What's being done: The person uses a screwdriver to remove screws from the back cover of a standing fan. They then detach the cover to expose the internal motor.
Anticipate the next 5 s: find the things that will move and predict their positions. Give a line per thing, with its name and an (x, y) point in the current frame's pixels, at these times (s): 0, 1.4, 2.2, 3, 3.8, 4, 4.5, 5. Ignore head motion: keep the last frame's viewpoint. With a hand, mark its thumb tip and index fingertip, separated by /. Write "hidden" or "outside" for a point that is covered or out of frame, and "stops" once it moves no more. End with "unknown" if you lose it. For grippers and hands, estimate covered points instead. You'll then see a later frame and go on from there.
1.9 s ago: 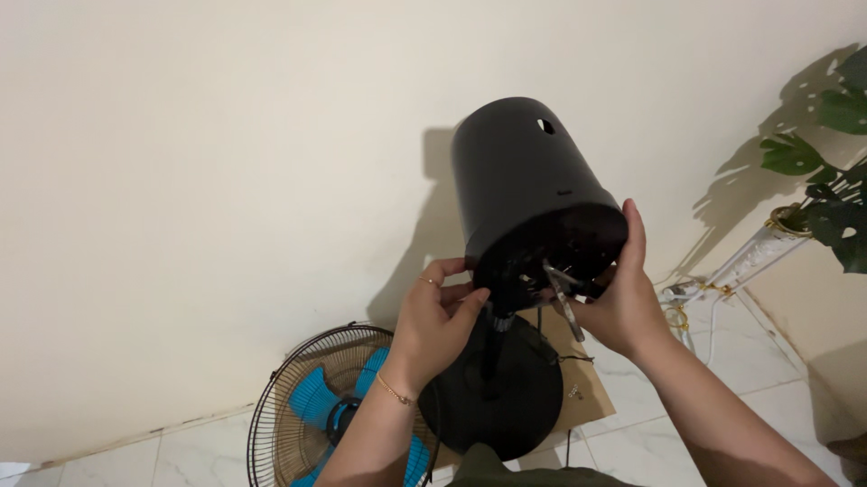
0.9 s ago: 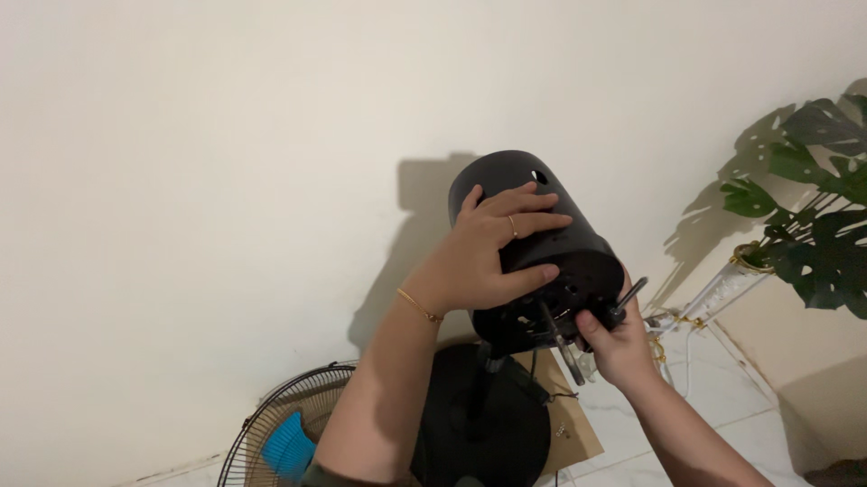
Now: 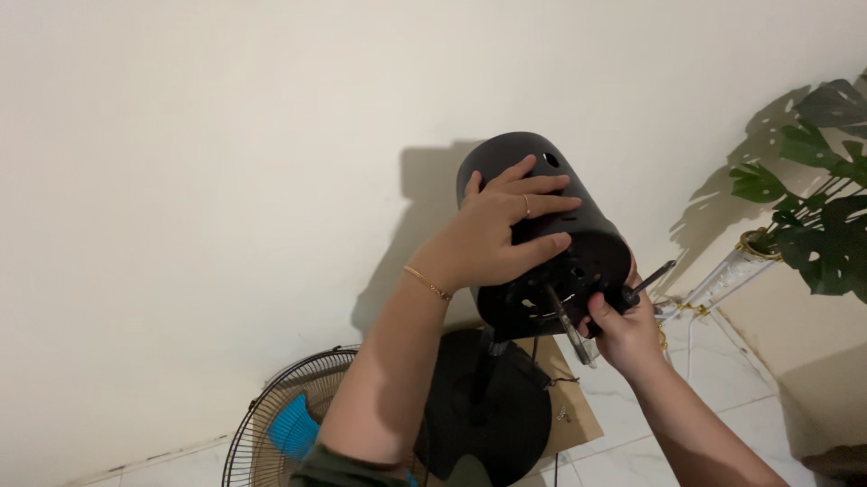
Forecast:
black dome-shaped motor cover: (528, 192) (531, 193) (537, 202) (545, 198) (530, 204) (518, 201) (483, 198) (468, 187)
round black perforated cover plate: (555, 281) (564, 303) (568, 334) (734, 385) (765, 356) (759, 353) (737, 333) (735, 322)
black-handled screwdriver: (631, 294) (658, 318) (673, 349) (819, 416) (837, 405) (842, 399) (819, 365) (820, 355)
left hand: (564, 246)/(574, 211) (570, 213)/(576, 193) (532, 233)/(578, 184) (525, 218)/(573, 175) (484, 199)/(528, 161) (472, 200)/(514, 161) (436, 205)/(459, 156) (428, 208)/(435, 174)
right hand: (595, 294)/(600, 258) (620, 324)/(635, 256) (629, 355)/(651, 287) (767, 403)/(747, 400) (822, 384)/(793, 353) (816, 386)/(787, 360) (776, 353)/(770, 330) (779, 344)/(775, 323)

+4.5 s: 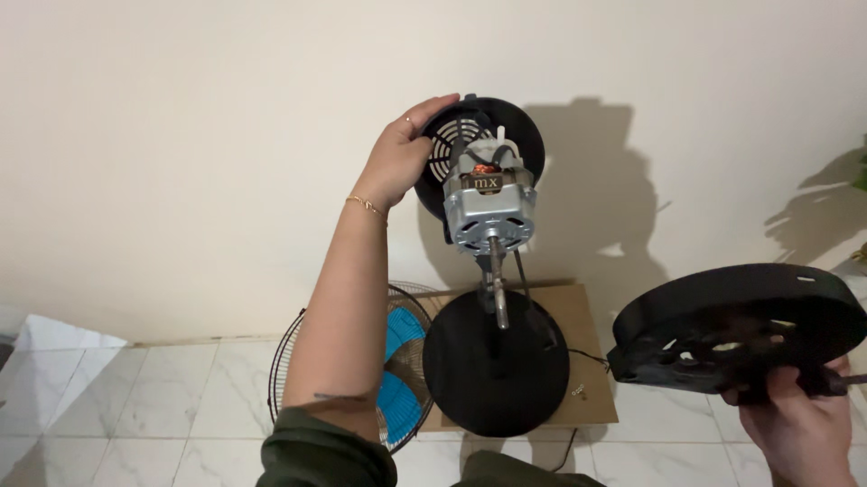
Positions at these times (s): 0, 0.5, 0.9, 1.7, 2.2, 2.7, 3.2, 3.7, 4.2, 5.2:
black dome-shaped motor cover: (477, 146) (480, 140) (491, 147) (455, 90) (408, 256) (451, 346) (495, 385) (524, 410) (497, 439) (413, 420)
round black perforated cover plate: (734, 331) (733, 318) (733, 318) (807, 376) (789, 348) (732, 317) (702, 316) (650, 297) (625, 309) (599, 265)
black-handled screwdriver: (821, 383) (821, 371) (805, 385) (809, 467) (795, 439) (813, 375) (791, 350) (739, 300) (709, 291) (683, 255)
left hand: (430, 147)/(458, 101) (437, 154)/(451, 123) (443, 154)/(449, 113) (433, 124)/(426, 60) (360, 256)/(366, 216) (400, 367)/(407, 324) (460, 446)/(463, 399) (478, 453)/(464, 417) outside/(436, 461) (386, 477)/(367, 447)
right hand: (772, 361)/(775, 336) (775, 350)/(781, 328) (778, 358)/(762, 351) (810, 423)/(782, 450) (832, 409)/(798, 401) (780, 341)/(766, 332) (739, 337)/(744, 307) (704, 306)/(690, 256) (682, 302)/(657, 251) (651, 269)/(634, 226)

